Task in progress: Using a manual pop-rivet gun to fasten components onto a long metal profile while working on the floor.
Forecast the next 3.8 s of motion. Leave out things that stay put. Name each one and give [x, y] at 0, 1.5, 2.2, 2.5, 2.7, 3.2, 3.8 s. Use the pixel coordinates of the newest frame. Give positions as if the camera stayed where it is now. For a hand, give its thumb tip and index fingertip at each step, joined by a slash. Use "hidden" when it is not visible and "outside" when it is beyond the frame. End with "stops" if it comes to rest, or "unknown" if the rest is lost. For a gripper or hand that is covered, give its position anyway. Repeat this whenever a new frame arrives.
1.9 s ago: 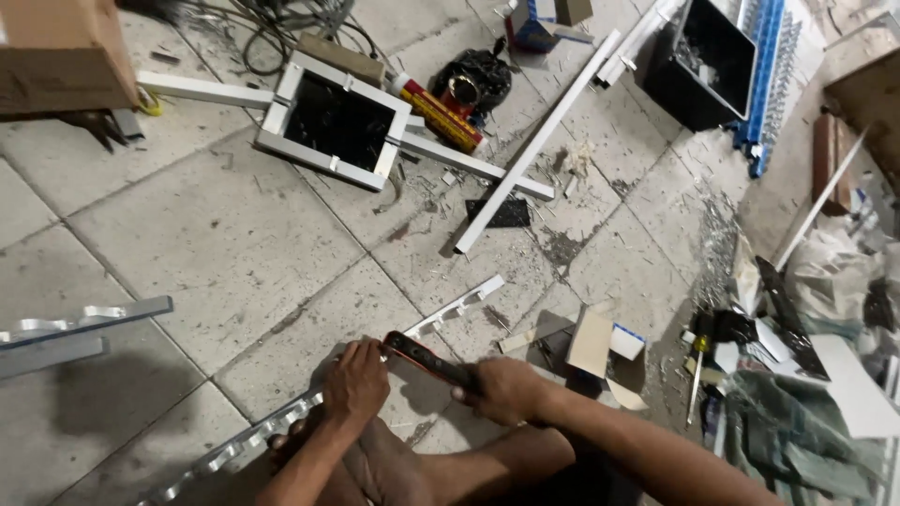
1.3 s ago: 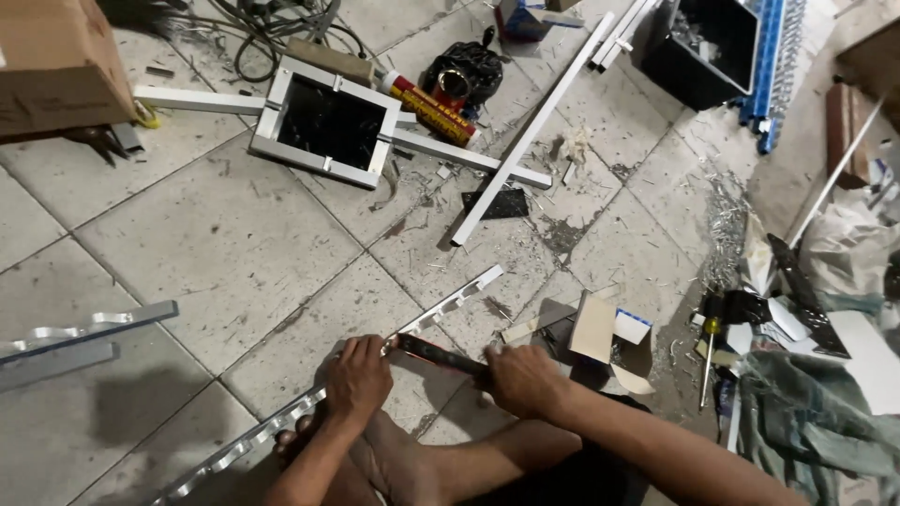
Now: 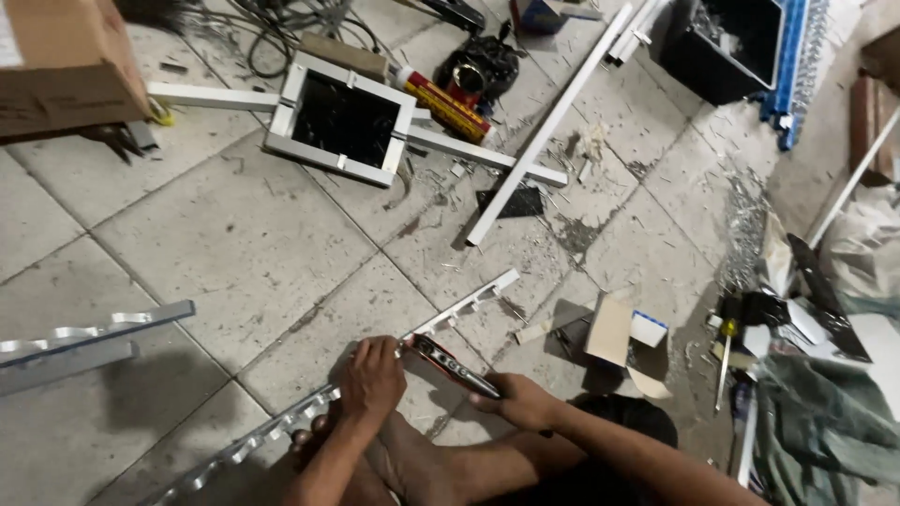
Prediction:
orange and black pop-rivet gun: [458, 370] [459, 373] [456, 369] [456, 370] [453, 360] [457, 368] [482, 357]
right hand: [476, 402]/[484, 402] [487, 406]/[488, 397] [488, 401]/[493, 397] [505, 384]/[519, 394] [477, 385]/[469, 348] [474, 402]/[490, 395] [510, 388]/[531, 371]

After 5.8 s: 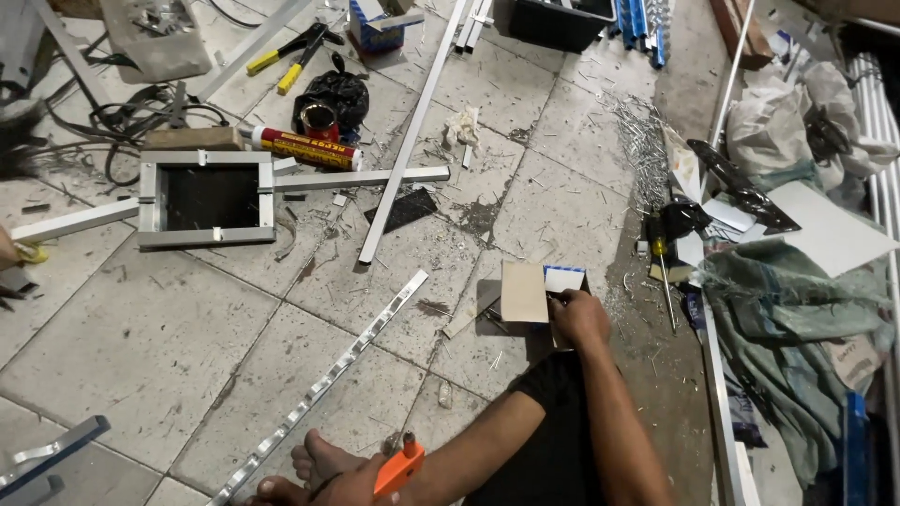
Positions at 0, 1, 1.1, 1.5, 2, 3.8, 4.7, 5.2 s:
orange and black pop-rivet gun: [391, 474] [367, 472] [362, 470] [351, 460] [355, 456] [370, 418] [469, 325] [394, 408]
long aluminium profile with wavy clips: [309, 401] [309, 401] [309, 401] [309, 401] [309, 401] [309, 401] outside outside
left hand: [386, 443]/[316, 442] [365, 493]/[362, 460] [357, 491]/[362, 461] [353, 477]/[353, 440] [354, 474]/[351, 439] [381, 441]/[368, 386] [323, 437]/[308, 422] [333, 440]/[307, 428]
right hand: [553, 303]/[561, 300] [383, 409]/[386, 405] [384, 407]/[390, 404] [381, 406]/[383, 405] [378, 408]/[380, 405] unknown

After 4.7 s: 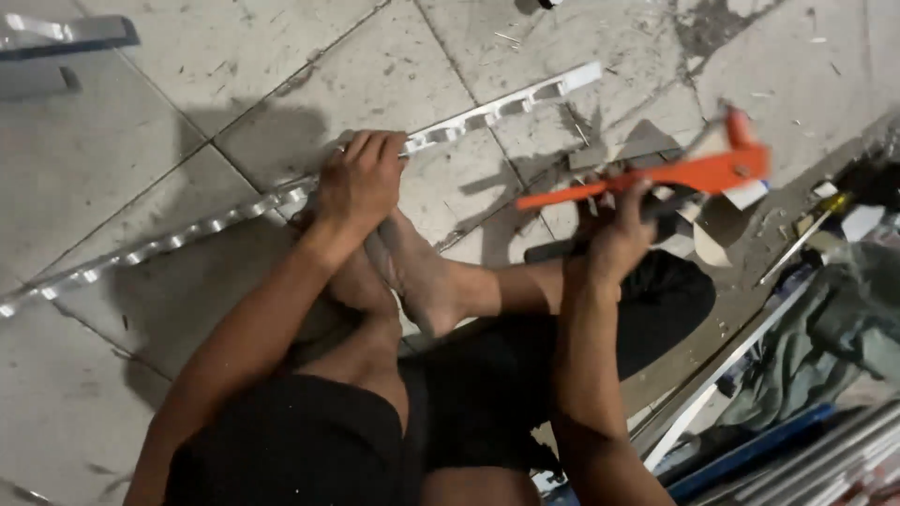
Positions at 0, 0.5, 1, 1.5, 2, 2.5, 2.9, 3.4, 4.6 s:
orange and black pop-rivet gun: [668, 177] [506, 199] [489, 190] [471, 184] [495, 198] [507, 191] [507, 201] [525, 225] [507, 198]
long aluminium profile with wavy clips: [295, 193] [283, 191] [282, 187] [281, 189] [260, 176] [253, 178] [246, 178] stops
left hand: [402, 162]/[398, 136] [413, 176]/[397, 145] [416, 156]/[411, 148] [417, 168]/[415, 152] [479, 208]/[485, 178] [482, 196]/[482, 181] [483, 189]/[490, 181] [486, 189]/[491, 184] [459, 198]/[473, 156]
right hand: [645, 177]/[640, 172] [496, 234]/[514, 238] [497, 225]/[510, 212] [511, 217]/[513, 198] [514, 226]/[528, 200] [540, 219]/[565, 209] [525, 234]/[545, 203] [538, 235]/[551, 214] [538, 225]/[557, 207]

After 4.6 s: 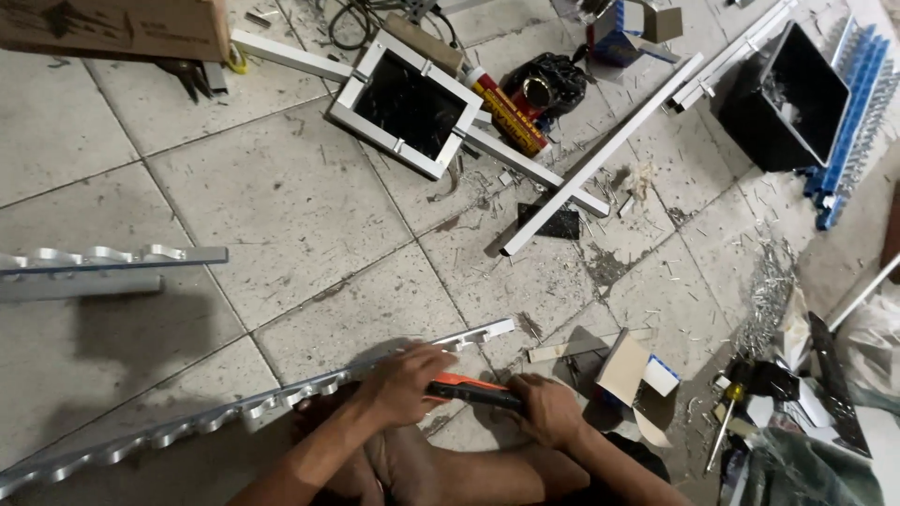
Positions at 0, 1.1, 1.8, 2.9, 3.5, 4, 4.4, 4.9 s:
orange and black pop-rivet gun: [475, 394] [460, 380] [456, 385] [451, 389] [452, 389] [453, 387] [490, 386] [576, 434]
long aluminium profile with wavy clips: [278, 401] [290, 392] [294, 402] [287, 403] [297, 400] [295, 400] [299, 395] [330, 441]
left hand: [439, 398]/[447, 364] [405, 372]/[400, 351] [394, 372]/[397, 356] [390, 370]/[395, 356] [390, 370]/[395, 355] [393, 370]/[393, 357] [394, 373]/[395, 358] [463, 442]/[446, 369]
right hand: [502, 413]/[513, 396] [481, 420]/[505, 418] [484, 427]/[508, 423] [470, 414]/[492, 407] [479, 426]/[506, 427] [476, 424]/[492, 422] [508, 432]/[522, 424] [620, 492]/[624, 433]

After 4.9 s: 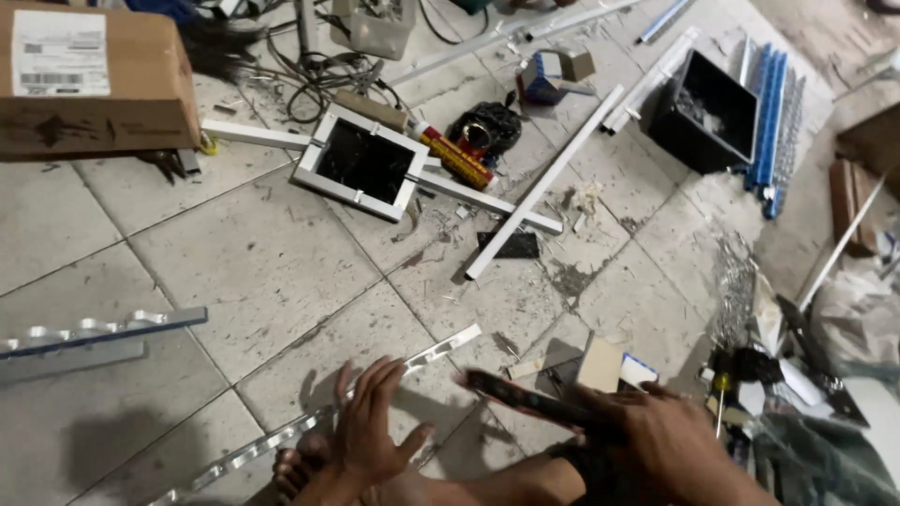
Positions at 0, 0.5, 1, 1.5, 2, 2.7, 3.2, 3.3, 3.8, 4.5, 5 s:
orange and black pop-rivet gun: [534, 405] [496, 434] [503, 468] [501, 457] [435, 460] [423, 462] [420, 468] [426, 475] [487, 428] [504, 395] [549, 345]
long aluminium profile with wavy clips: [302, 424] [302, 424] [302, 424] [302, 424] [302, 424] [302, 424] [302, 424] [302, 424] [302, 424] [302, 424] [305, 470]
left hand: [427, 429]/[403, 368] [502, 462]/[493, 442] [512, 489]/[503, 453] [505, 480]/[501, 442] [445, 479]/[430, 446] [422, 485]/[416, 457] [407, 485]/[410, 460] [411, 485]/[415, 455] [509, 458]/[508, 413] [503, 424]/[480, 378] [425, 396]/[407, 367]
right hand: [579, 445]/[577, 394] [650, 368]/[662, 356] [652, 382]/[650, 378] [667, 368]/[673, 375] [511, 437]/[511, 430] [502, 445]/[498, 441] [492, 462]/[497, 453] [490, 464]/[496, 452] [478, 469]/[463, 429] [482, 380]/[481, 389] [541, 356]/[545, 351]

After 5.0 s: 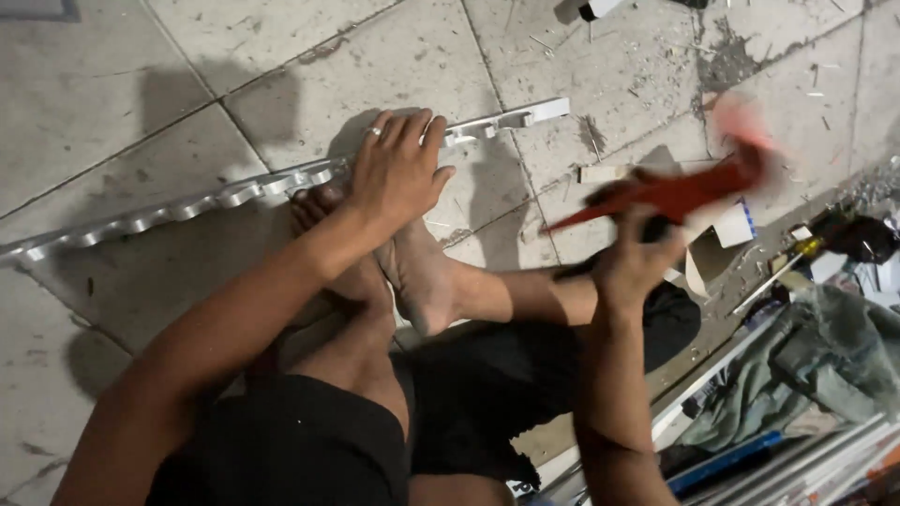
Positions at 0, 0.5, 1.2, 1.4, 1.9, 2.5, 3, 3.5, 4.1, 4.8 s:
orange and black pop-rivet gun: [668, 194] [517, 190] [496, 167] [509, 175] [517, 171] [511, 167] [517, 173] [514, 151] [504, 160] [513, 163]
long aluminium profile with wavy clips: [288, 180] [288, 178] [251, 163] [245, 164] [244, 159] [250, 156] [264, 158] [262, 153] [284, 151] [277, 160]
left hand: [448, 171]/[439, 121] [440, 142]/[451, 134] [439, 140]/[445, 130] [439, 136]/[449, 128] [438, 126]/[453, 116] [437, 131]/[453, 119] [440, 130]/[454, 119] [437, 132]/[448, 115] [448, 124]/[445, 114] [439, 128]/[446, 118]
right hand: [645, 206]/[652, 198] [501, 212]/[525, 208] [508, 201]/[520, 181] [509, 217]/[522, 195] [525, 212]/[545, 225] [535, 213]/[568, 192] [517, 219]/[546, 224] [529, 201]/[560, 173] [525, 201]/[554, 199] [507, 200]/[536, 210]

